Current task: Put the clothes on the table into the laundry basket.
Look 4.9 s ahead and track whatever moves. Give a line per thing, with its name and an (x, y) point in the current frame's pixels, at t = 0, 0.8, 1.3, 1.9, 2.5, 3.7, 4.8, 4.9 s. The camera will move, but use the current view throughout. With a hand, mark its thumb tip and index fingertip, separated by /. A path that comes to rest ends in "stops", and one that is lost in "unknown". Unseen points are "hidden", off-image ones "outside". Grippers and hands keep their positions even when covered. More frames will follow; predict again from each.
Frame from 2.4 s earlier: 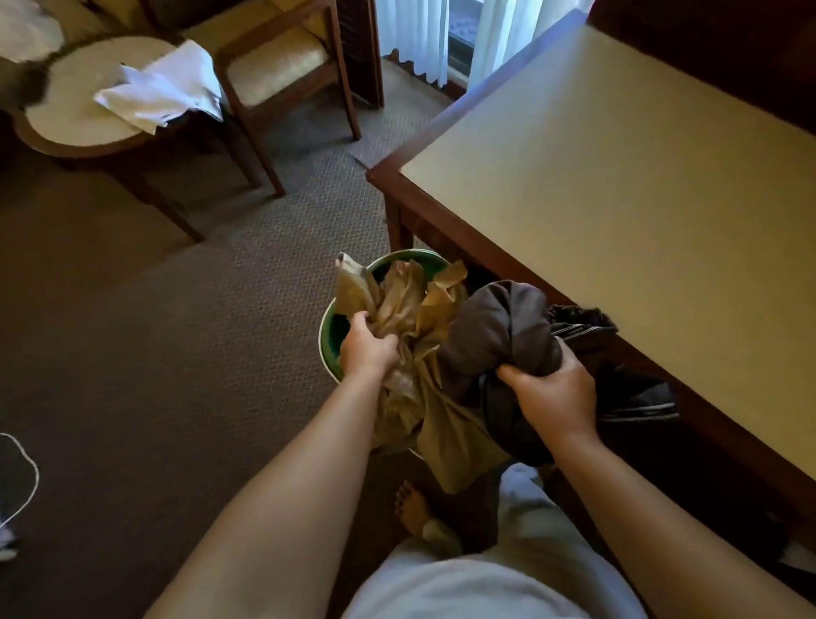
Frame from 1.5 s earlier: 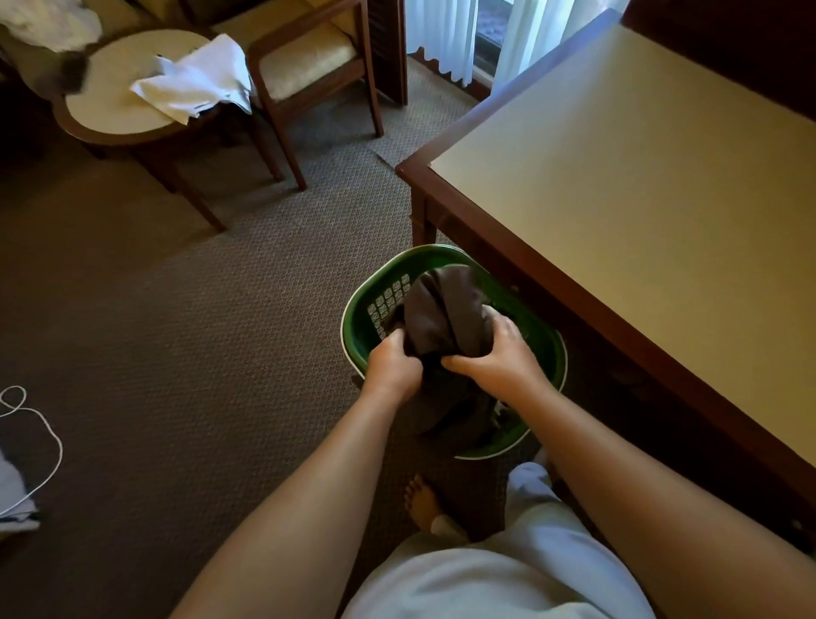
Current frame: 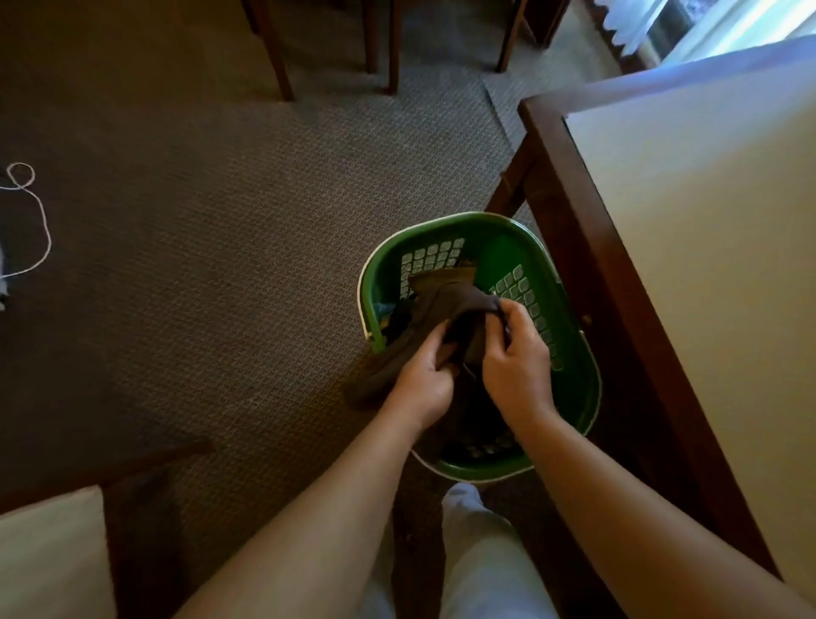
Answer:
dark grey-brown garment bundle: (440, 338) (431, 334) (426, 328) (451, 344) stops
left hand: (459, 363)/(465, 315) (451, 363)/(425, 321) unknown
right hand: (490, 319)/(488, 300) (475, 376)/(445, 318) (458, 346)/(437, 310) (470, 407)/(473, 357) (475, 396)/(480, 351) outside outside outside

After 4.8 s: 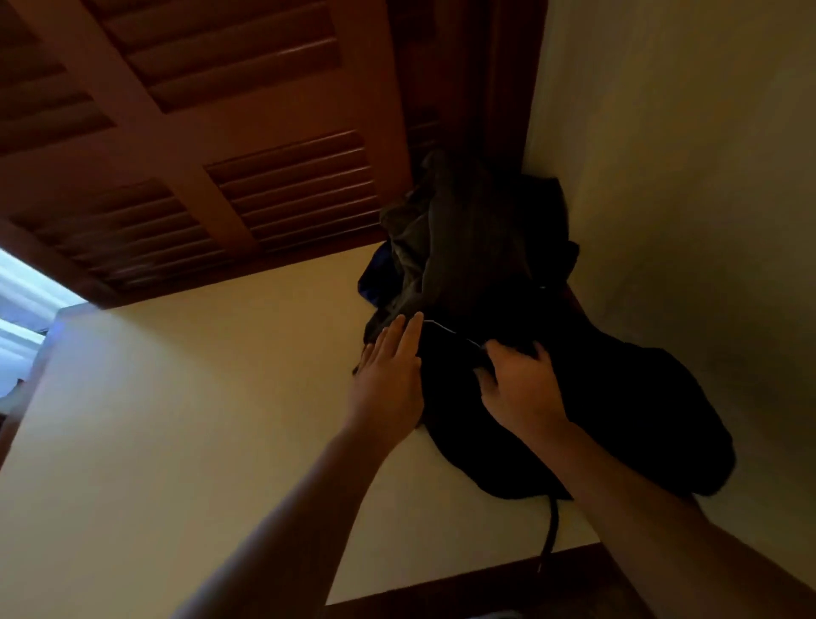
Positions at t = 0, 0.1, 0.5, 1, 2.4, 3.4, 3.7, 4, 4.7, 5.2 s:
olive grey garment: (465, 243) (465, 243) (465, 243) (460, 233) (441, 239) (49, 523) outside outside outside outside
black garment with white piping: (561, 402) (561, 402) (568, 423) (542, 366) (531, 377) outside outside outside outside outside
left hand: (414, 356)/(413, 309) (422, 345)/(419, 303) (484, 322)/(482, 288) (437, 272)/(422, 251) (414, 250)/(422, 197) outside outside outside outside outside
right hand: (476, 366)/(481, 354) (494, 331)/(506, 329) (518, 441)/(542, 343) (512, 342)/(531, 295) (494, 367)/(502, 316) (201, 552)/(147, 507) outside outside outside outside

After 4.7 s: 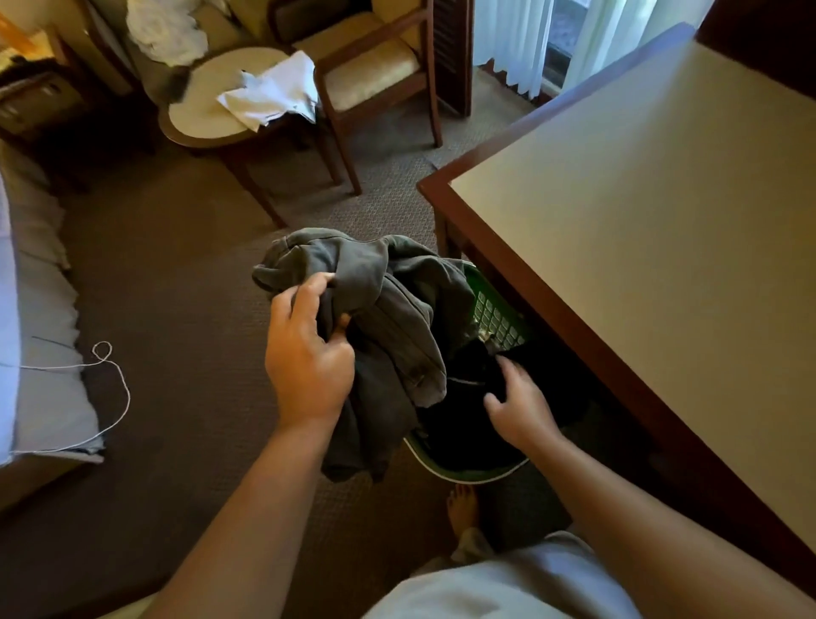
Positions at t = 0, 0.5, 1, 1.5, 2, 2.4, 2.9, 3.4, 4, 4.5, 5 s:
olive grey garment: (376, 325) (437, 314) (441, 355) stops
left hand: (342, 322)/(329, 279) (405, 304)/(378, 271) (409, 376)/(397, 344) (413, 370)/(393, 340) (446, 376)/(400, 324) (447, 386)/(413, 349) (439, 384)/(414, 353) (477, 421)/(433, 379) (475, 422)/(442, 377) (465, 370)/(449, 335) (549, 332)/(564, 279)
right hand: (484, 389)/(501, 350) (487, 363)/(489, 309) (456, 385)/(457, 342) (434, 382)/(426, 336) (452, 378)/(417, 316) (444, 385)/(417, 342) (437, 383)/(420, 344) (472, 403)/(475, 356) (497, 403)/(479, 362) (479, 373)/(477, 339) (582, 352)/(599, 294)

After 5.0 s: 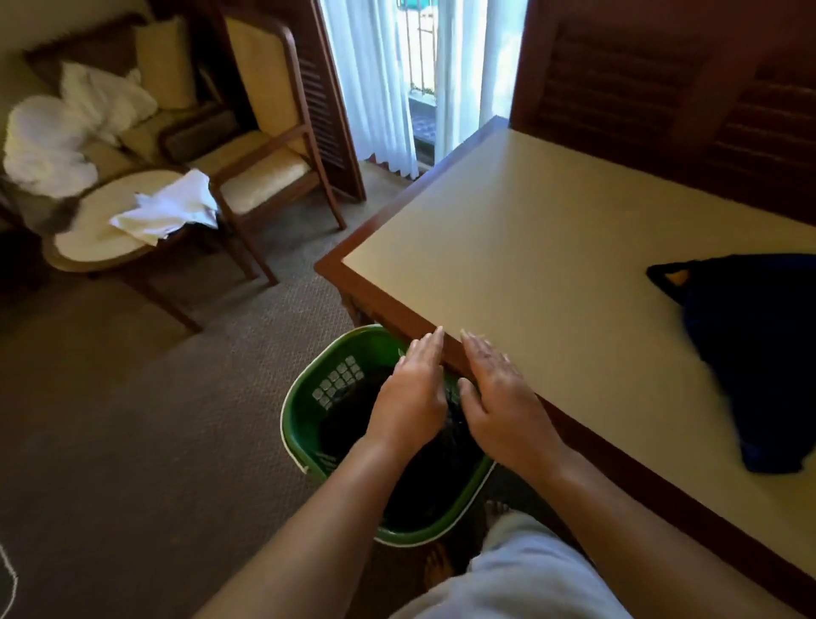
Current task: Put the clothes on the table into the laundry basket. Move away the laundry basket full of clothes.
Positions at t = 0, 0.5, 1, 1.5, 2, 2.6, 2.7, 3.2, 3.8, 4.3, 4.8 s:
blue jersey with yellow patch: (752, 345) (752, 345) (752, 345) (752, 345) (708, 343) (628, 340) (612, 339) (439, 377) (401, 444) stops
left hand: (438, 370)/(439, 322) (612, 335)/(637, 285) (776, 330)/(788, 265) (814, 373)/(777, 273) (722, 311)/(714, 293) (701, 289)/(672, 271) (679, 281)/(646, 273) (429, 329)/(423, 322) (359, 412)/(347, 387) (377, 416)/(372, 381) (303, 429)/(341, 380)
right hand: (463, 379)/(464, 328) (652, 363)/(689, 308) outside (790, 348)/(814, 261) (774, 324)/(766, 300) (698, 329)/(707, 300) (677, 323)/(689, 288) (452, 364)/(462, 317) (394, 431)/(401, 389) (396, 425)/(405, 386) (343, 464)/(381, 427)

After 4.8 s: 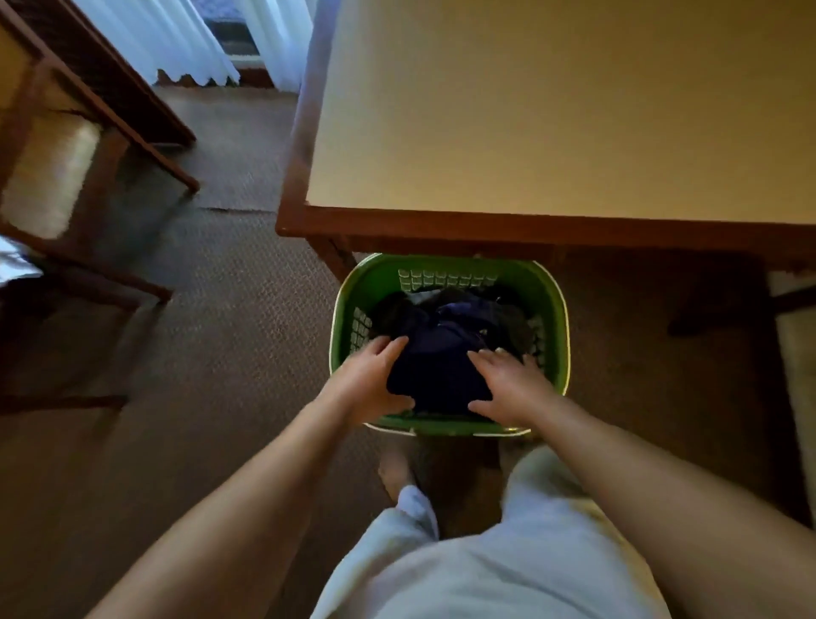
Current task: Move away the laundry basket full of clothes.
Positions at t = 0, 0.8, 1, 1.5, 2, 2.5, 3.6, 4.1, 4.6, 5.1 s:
left hand: (411, 401)/(404, 332) (394, 433)/(408, 412) (388, 422)/(402, 409) (365, 455)/(374, 438) (265, 493)/(260, 479) (95, 442)/(100, 433) (53, 169)/(72, 168) (111, 141)/(136, 151) (158, 107)/(175, 123) (175, 127)/(177, 128)
right hand: (470, 401)/(472, 346) (471, 446)/(468, 422) (482, 431)/(470, 416) (473, 445)/(459, 431) (376, 447)/(365, 440) (220, 395)/(213, 387) (142, 234)/(149, 224) (147, 226)/(156, 221) (134, 198)/(152, 190) (145, 220)/(158, 208)

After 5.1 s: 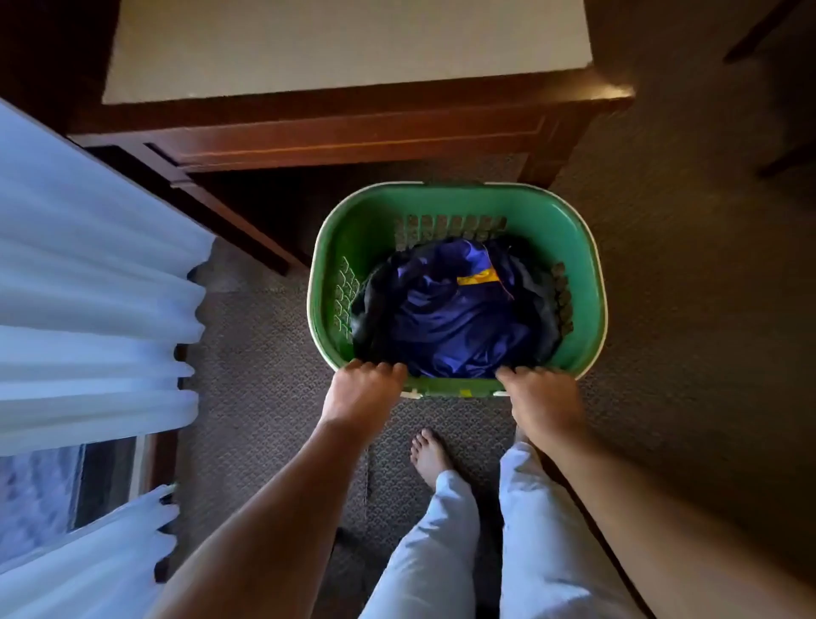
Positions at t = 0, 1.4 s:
left hand: (375, 411)/(384, 398) (319, 317)/(319, 322)
right hand: (534, 424)/(516, 401) (570, 307)/(574, 327)

